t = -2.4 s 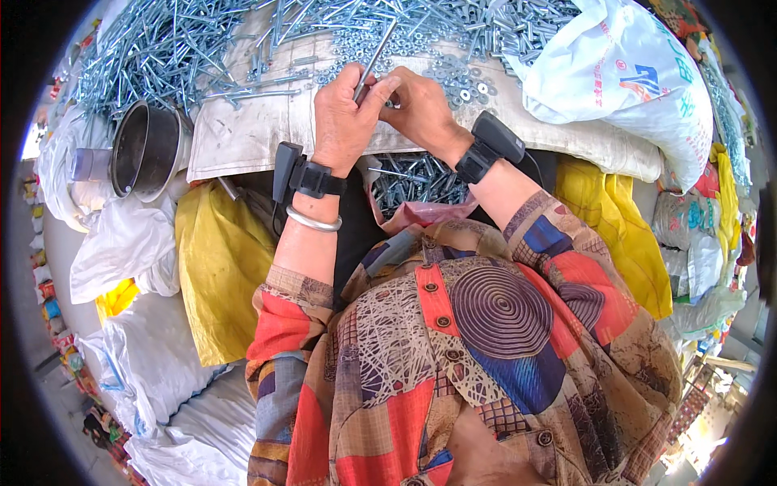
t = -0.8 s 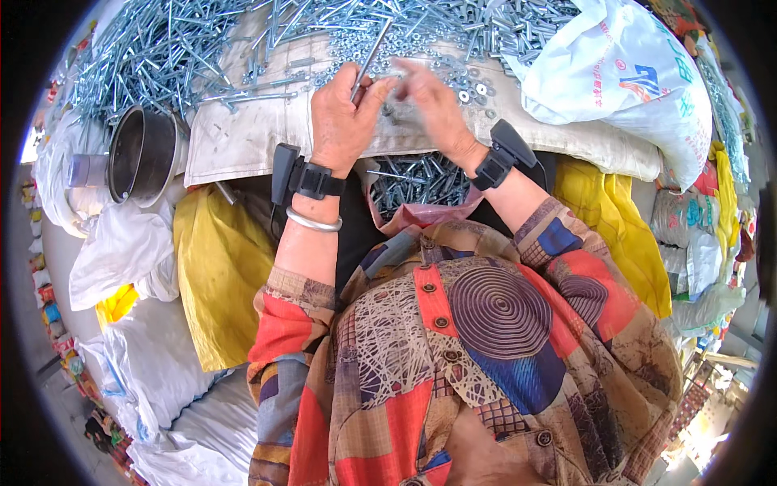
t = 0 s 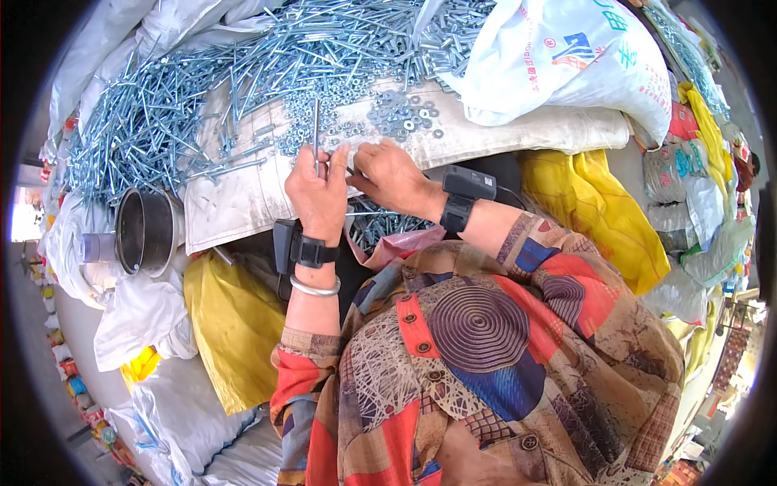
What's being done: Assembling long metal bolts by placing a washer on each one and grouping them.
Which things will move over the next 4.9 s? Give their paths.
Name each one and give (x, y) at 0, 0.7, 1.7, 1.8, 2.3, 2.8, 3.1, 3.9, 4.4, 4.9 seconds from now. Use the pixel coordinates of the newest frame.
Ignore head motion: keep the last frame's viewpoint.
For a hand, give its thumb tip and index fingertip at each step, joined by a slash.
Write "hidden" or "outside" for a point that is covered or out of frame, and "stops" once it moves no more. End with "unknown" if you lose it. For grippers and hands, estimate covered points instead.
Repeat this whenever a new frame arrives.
long metal bolt: (317, 136) (364, 174) (384, 174) (385, 175) (378, 188) (335, 186) (337, 189) (347, 183) (356, 183) (349, 185)
short metal sleeve: hidden hidden (393, 133) (395, 136) (384, 167) (335, 205) (337, 206) hidden hidden hidden
flat metal washer: hidden hidden hidden hidden hidden hidden hidden hidden (361, 154) (349, 201)
left hand: (344, 147)/(325, 166) (366, 185)/(378, 186) (383, 198)/(396, 200) (384, 200)/(397, 201) (372, 202)/(374, 200) (316, 199)/(344, 192) (321, 202)/(347, 199) (345, 200)/(358, 199) (355, 200)/(360, 203) (336, 198)/(350, 190)
right hand: (350, 184)/(361, 173) (420, 72)/(425, 68) (393, 139)/(384, 121) (394, 143)/(389, 125) (384, 174)/(382, 152) (381, 109)/(381, 106) (376, 111)/(375, 109) (367, 133)/(364, 129) (364, 161)/(360, 151) (363, 103)/(360, 97)

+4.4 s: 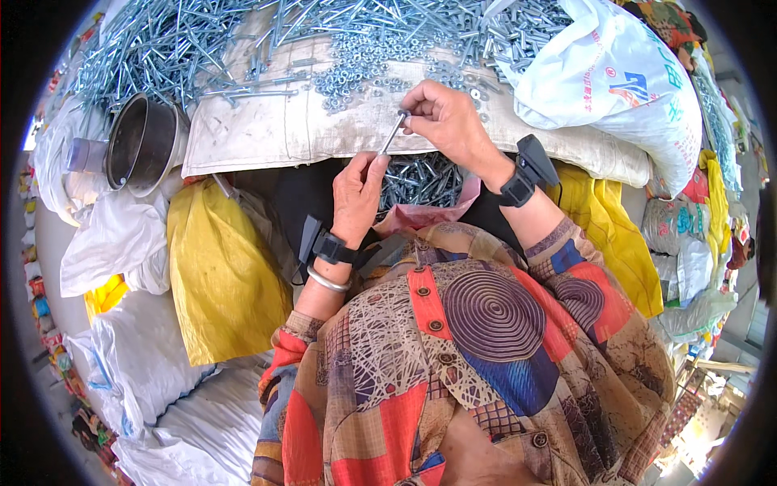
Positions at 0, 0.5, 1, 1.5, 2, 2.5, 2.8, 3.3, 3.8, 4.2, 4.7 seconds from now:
long metal bolt: (388, 141) (379, 141) (378, 138) (387, 136) (384, 140) (376, 90) (380, 88) (380, 96) stops
flat metal washer: (404, 113) (376, 158) (377, 155) (378, 153) (380, 150) hidden hidden hidden hidden hidden hidden
small ring washer: hidden hidden (414, 59) (396, 105) hidden hidden hidden hidden hidden hidden hidden
left hand: (382, 158)/(385, 163) (364, 151)/(378, 147) (376, 155)/(385, 153) (384, 156)/(389, 156) (388, 154)/(369, 129) (388, 90)/(391, 77) (390, 85)/(388, 80) (387, 77)/(383, 73) (384, 77)/(382, 72) (390, 79)/(384, 75) (383, 80)/(381, 77)
right hand: (406, 121)/(403, 110) (417, 64)/(415, 57) (417, 61)/(414, 54) (402, 113)/(398, 96) (385, 136)/(382, 139) (378, 111)/(376, 96) (375, 113)/(384, 95) (405, 76)/(397, 62) (412, 73)/(395, 61) (418, 70)/(403, 58) (408, 80)/(395, 73)

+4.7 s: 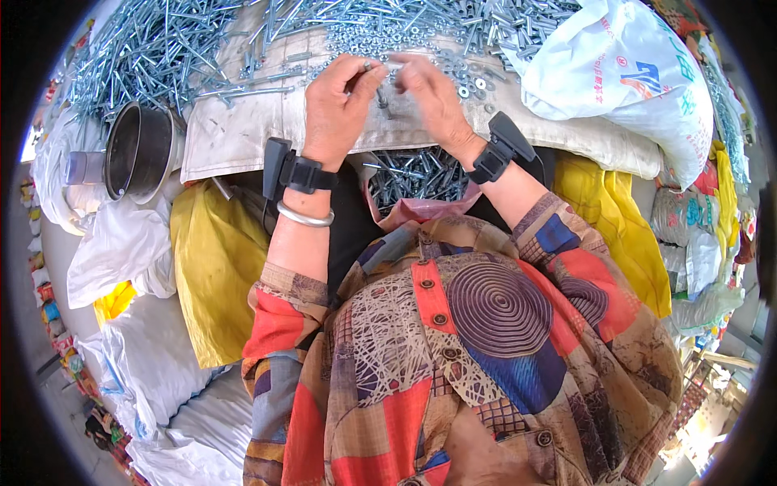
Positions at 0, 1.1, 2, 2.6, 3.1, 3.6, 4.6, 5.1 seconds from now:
long metal bolt: (380, 91) (393, 164) (393, 166) stops
a few long bolts: hidden (250, 92) (250, 92) (250, 92) (261, 88) (248, 132) (205, 173) (109, 82)
left hand: (380, 73)/(377, 70) (376, 122)/(371, 140) (381, 121)/(370, 137) (286, 107)/(275, 103) (249, 103)/(252, 81) (225, 156)/(231, 143) (192, 207)/(185, 199) (108, 113)/(119, 108)
right hand: (405, 72)/(392, 64) (413, 148)/(386, 183) (404, 169)/(392, 180) (444, 173)/(442, 155) (515, 173)/(517, 164) (506, 178)/(507, 170) stops

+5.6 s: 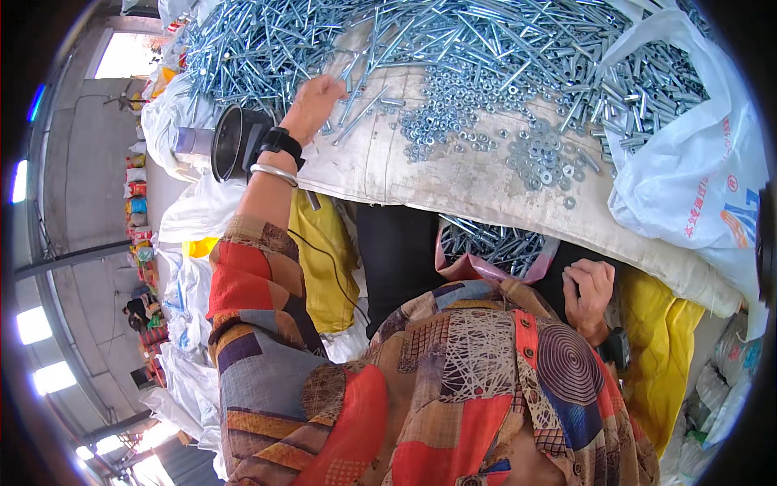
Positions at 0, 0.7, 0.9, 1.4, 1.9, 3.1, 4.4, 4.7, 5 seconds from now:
bundle of long bolts: hidden (324, 86) (326, 95) (316, 124) (356, 84) (374, 40) (423, 72) (493, 137) (471, 159)
left hand: (343, 87)/(341, 95) (328, 109)/(318, 110) (329, 109)/(314, 109) (320, 112)/(326, 116) (354, 105)/(340, 104) (391, 50)/(369, 29) (451, 105)/(452, 95) (497, 163)/(493, 146) (492, 178)/(486, 160)
right hand: (569, 274)/(570, 270) (565, 270)/(567, 266) (566, 269)/(568, 265) (564, 269)/(566, 265) (563, 271)/(566, 264) (561, 271)/(564, 263) (569, 231)/(576, 210) (535, 116)/(495, 78) (445, 183)/(458, 103)

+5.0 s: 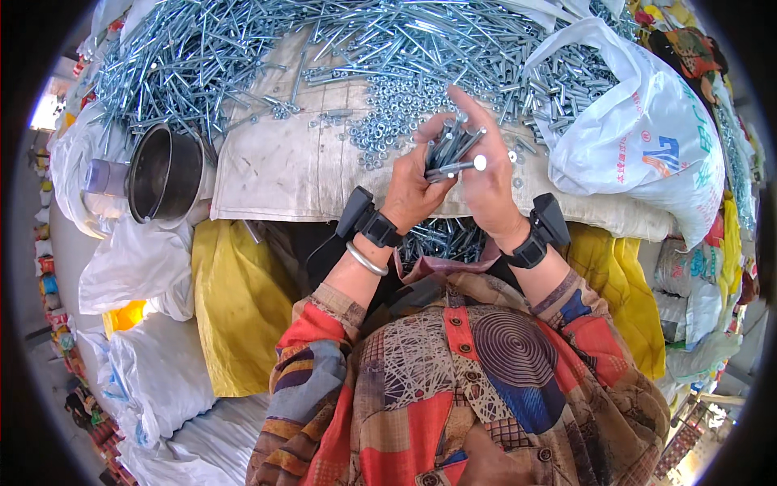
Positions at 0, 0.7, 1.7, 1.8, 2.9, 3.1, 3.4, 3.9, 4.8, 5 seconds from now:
bundle of long bolts: (448, 151) (435, 157) (426, 152) (425, 152) (404, 146) (404, 137) (414, 132) (432, 150) (391, 135) (385, 143)
left hand: (455, 171)/(447, 156) (451, 180)/(441, 156) (449, 170)/(444, 155) (449, 170)/(443, 155) (435, 138)/(445, 137) (430, 133)/(439, 123) (442, 141)/(436, 142) (447, 159)/(438, 142) (411, 119)/(421, 112) (403, 127)/(417, 110)
right hand: (457, 165)/(448, 97) (398, 181)/(409, 125) (443, 158)/(430, 132) (442, 156)/(431, 134) (479, 113)/(495, 105) (441, 172)/(455, 160) (463, 156)/(480, 130) (440, 165)/(425, 140) (456, 126)/(467, 125) (443, 140)/(455, 138)

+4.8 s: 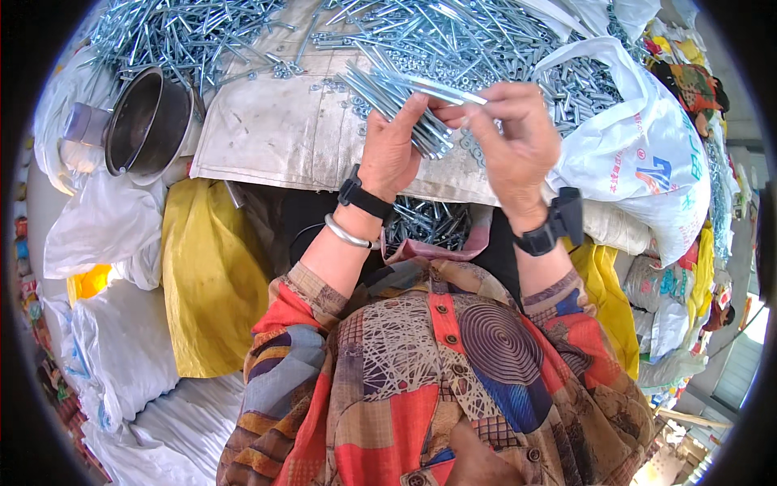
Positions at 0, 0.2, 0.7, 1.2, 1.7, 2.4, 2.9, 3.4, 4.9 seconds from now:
bundle of long bolts: (398, 109) (391, 117) (444, 120) (416, 143) (442, 182) (422, 123) (434, 170) (396, 177) (377, 185)
left hand: (423, 97)/(433, 92) (414, 103)/(429, 89) (434, 147)/(439, 135) (432, 151)/(436, 124) (448, 229)/(449, 213) (424, 150)/(423, 135) (450, 204)/(448, 203) (419, 198)/(413, 206) (401, 210)/(392, 213)
right hand: (473, 109)/(486, 110) (452, 123)/(465, 123) (419, 140)/(438, 71) (390, 145)/(399, 128) (423, 156)/(426, 132) (426, 143)/(438, 89) (430, 145)/(419, 130) (513, 139)/(515, 133) (467, 139)/(463, 140)

